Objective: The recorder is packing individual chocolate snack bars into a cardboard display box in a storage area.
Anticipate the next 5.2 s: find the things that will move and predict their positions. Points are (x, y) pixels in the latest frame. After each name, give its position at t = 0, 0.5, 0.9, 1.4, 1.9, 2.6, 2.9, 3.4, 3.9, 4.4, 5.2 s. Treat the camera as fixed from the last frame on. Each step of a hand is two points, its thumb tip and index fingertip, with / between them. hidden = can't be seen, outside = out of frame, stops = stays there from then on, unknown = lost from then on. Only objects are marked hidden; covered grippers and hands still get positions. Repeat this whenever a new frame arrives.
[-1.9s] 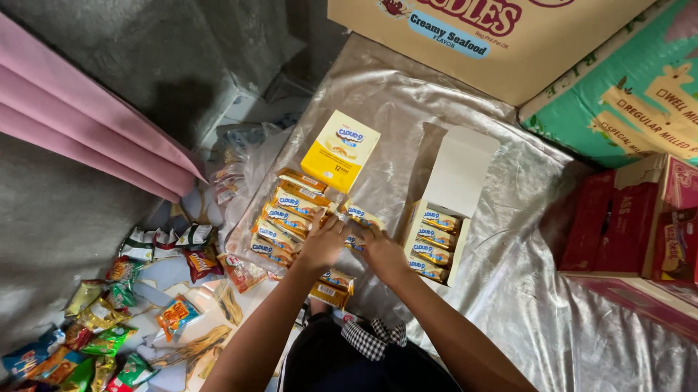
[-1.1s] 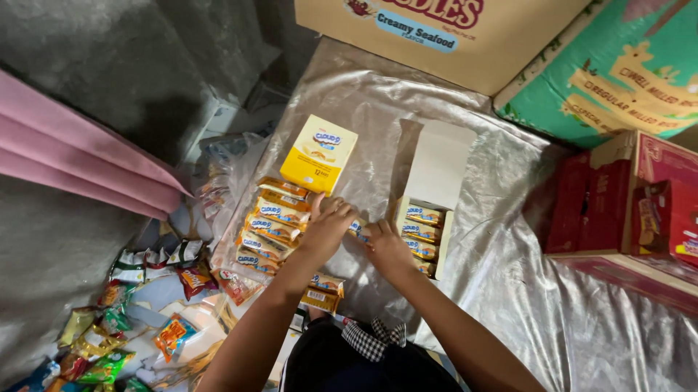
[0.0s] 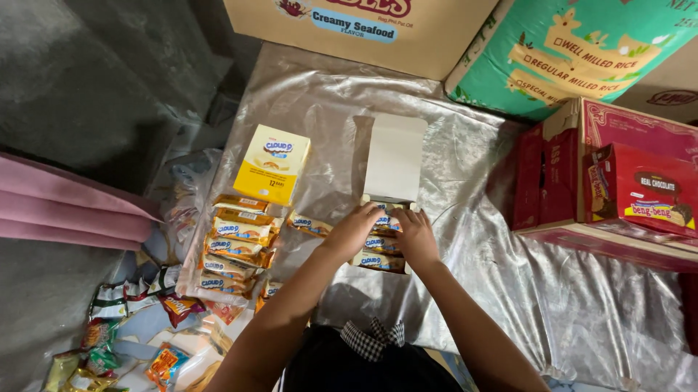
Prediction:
Cloud 9 snack bar: (310, 225) (310, 225) (310, 225) (310, 225) (310, 225) (315, 229) (311, 233) (314, 242) (325, 227) (362, 227) (387, 237)
left hand: (369, 226)/(382, 213) (368, 223)/(383, 207) (366, 227)/(383, 215) (364, 232)/(377, 226) (324, 213)/(334, 197) (303, 233)/(309, 213) (303, 238)/(307, 223) (300, 242)/(307, 227) (312, 234)/(318, 215) (352, 235)/(355, 220) (376, 244)/(381, 230)
right hand: (396, 235)/(393, 212) (399, 236)/(395, 214) (401, 236)/(392, 214) (399, 242)/(390, 212) (375, 223)/(375, 207) (336, 234)/(330, 212) (332, 240)/(324, 222) (326, 247)/(333, 235) (346, 225)/(346, 215) (378, 226)/(380, 215) (401, 250)/(401, 227)

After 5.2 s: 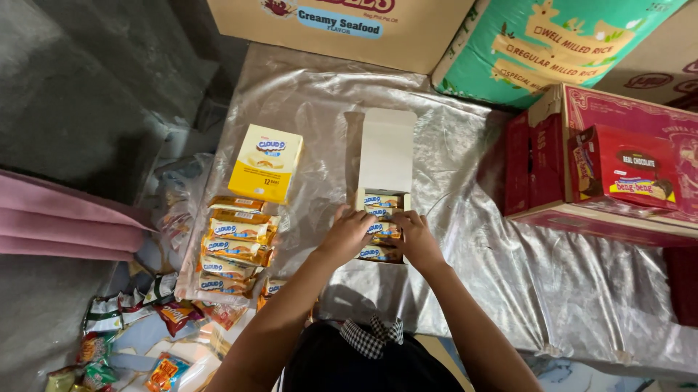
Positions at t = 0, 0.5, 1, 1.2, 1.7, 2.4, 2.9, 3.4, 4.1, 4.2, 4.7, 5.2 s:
Cloud 9 snack bar: (275, 286) (275, 286) (275, 286) (275, 286) (275, 286) (275, 286) (271, 294) (275, 288) (280, 255) (282, 255) (297, 243) (335, 220)
Cloud 9 snack bar: (264, 302) (264, 302) (264, 302) (264, 302) (264, 302) (264, 302) (264, 302) (266, 306) (281, 269) (282, 264) (295, 249) (295, 249)
left hand: (370, 237)/(374, 223) (366, 241)/(375, 221) (355, 233)/(371, 221) (365, 242)/(372, 221) (366, 234)/(370, 219) (322, 236)/(321, 210) (299, 291)/(284, 248) (276, 287)/(280, 269) (287, 263)/(287, 253) (285, 258)/(285, 251) (291, 252)/(295, 226) (325, 229)/(326, 214)
right hand: (394, 242)/(393, 219) (401, 242)/(398, 225) (393, 249)/(396, 224) (396, 245)/(398, 223) (396, 244)/(397, 223) (355, 240)/(356, 223) (312, 288)/(305, 260) (306, 307)/(297, 272) (314, 272)/(311, 253) (318, 262)/(311, 248) (334, 233)/(334, 227) (371, 215)/(372, 198)

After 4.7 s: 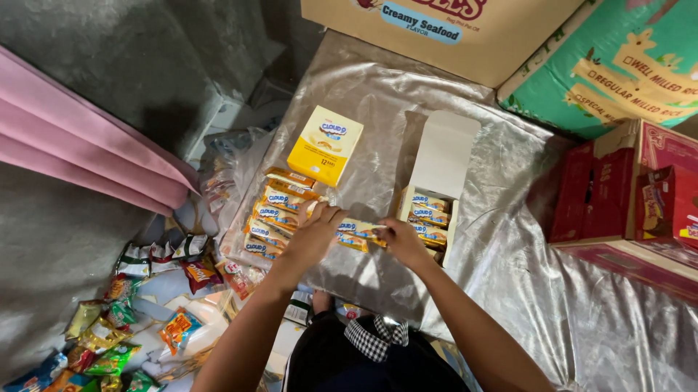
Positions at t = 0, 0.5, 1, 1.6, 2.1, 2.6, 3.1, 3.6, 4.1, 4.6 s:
Cloud 9 snack bar: (359, 228) (397, 213) (427, 201) (436, 200) (435, 200) (429, 202) stops
left hand: (337, 238)/(346, 213) (373, 223)/(377, 208) (406, 210)/(408, 197) (407, 202)/(417, 198) (409, 209)/(424, 189) (401, 211)/(412, 200) (406, 221)/(416, 212) (399, 218)/(407, 213) (418, 236)/(422, 215) (410, 241)/(417, 230)
right hand: (378, 229)/(378, 223) (417, 219)/(420, 202) (438, 217)/(438, 200) (444, 215)/(444, 200) (433, 216)/(433, 200) (431, 218)/(428, 199) (436, 215)/(433, 200) (437, 221)/(441, 201) (435, 226)/(435, 203) (441, 217)/(441, 209)

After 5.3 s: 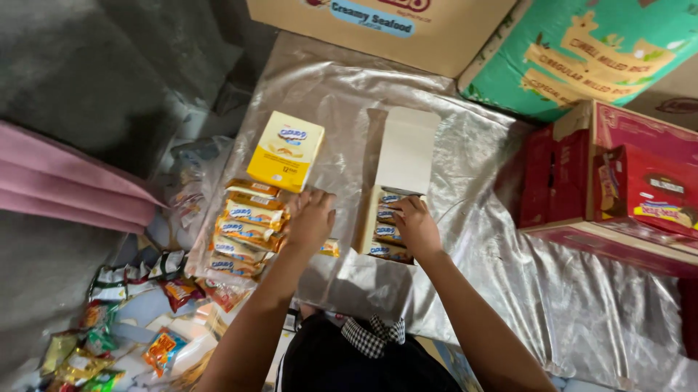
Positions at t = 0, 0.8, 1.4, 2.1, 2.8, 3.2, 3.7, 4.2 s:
Cloud 9 snack bar: (324, 247) (298, 250) (310, 235) (364, 234) (389, 251) (386, 254) stops
left hand: (333, 212)/(333, 198) (296, 247)/(301, 238) (309, 236)/(308, 222) (354, 231)/(350, 223) (369, 234)/(377, 242) (358, 259)/(364, 257) (349, 252)/(364, 237) (369, 250)/(380, 230)
right hand: (394, 216)/(395, 206) (323, 257)/(321, 241) (333, 250)/(337, 235) (377, 253)/(379, 245) (388, 263)/(393, 244) (381, 263)/(388, 246) (391, 265)/(392, 245) (399, 239)/(399, 230)

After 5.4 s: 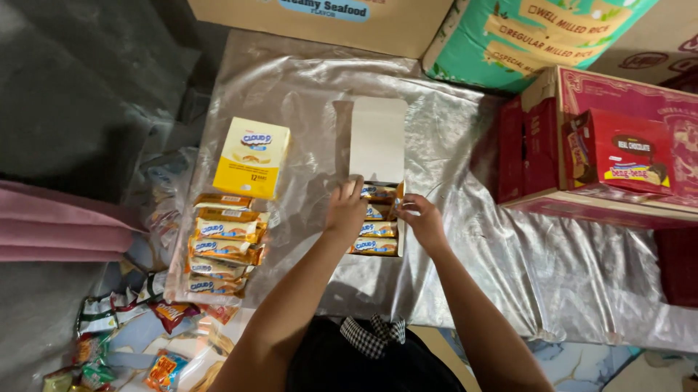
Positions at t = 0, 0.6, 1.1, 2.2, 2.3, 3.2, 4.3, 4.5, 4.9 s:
left hand: (360, 209)/(359, 207) (360, 211)/(359, 206) (357, 211)/(357, 202) (339, 211)/(336, 192) (340, 213)/(336, 194) (354, 226)/(348, 197) (350, 207)/(346, 164) (352, 206)/(346, 170) (355, 195)/(346, 177)
right hand: (397, 213)/(400, 200) (398, 213)/(400, 200) (399, 213)/(400, 200) (380, 221)/(378, 206) (381, 222)/(379, 206) (401, 226)/(406, 200) (392, 209)/(400, 170) (394, 208)/(400, 173) (400, 210)/(398, 181)

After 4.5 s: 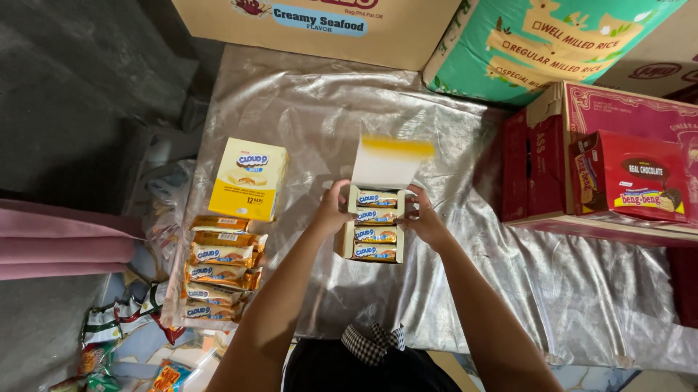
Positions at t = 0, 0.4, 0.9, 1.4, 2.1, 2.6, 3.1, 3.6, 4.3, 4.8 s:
yellow Cloud 9 display box: (375, 223) (377, 225) (377, 226) (382, 223) (388, 229) (388, 227) (386, 228) stops
left hand: (355, 219)/(348, 182) (357, 209)/(348, 190) (349, 220)/(345, 213) (351, 244)/(349, 236) (364, 250)/(359, 242) (360, 255)/(356, 248) (357, 256)/(355, 252) (355, 253)/(354, 254) (355, 255)/(349, 255) (355, 258)/(345, 248)
right hand: (398, 222)/(404, 185) (404, 224)/(401, 194) (405, 224)/(408, 221) (410, 248)/(409, 243) (423, 253)/(420, 249) (418, 257)/(418, 254) (417, 258)/(415, 258) (414, 260)/(413, 261) (408, 263)/(410, 263) (405, 264)/(413, 262)

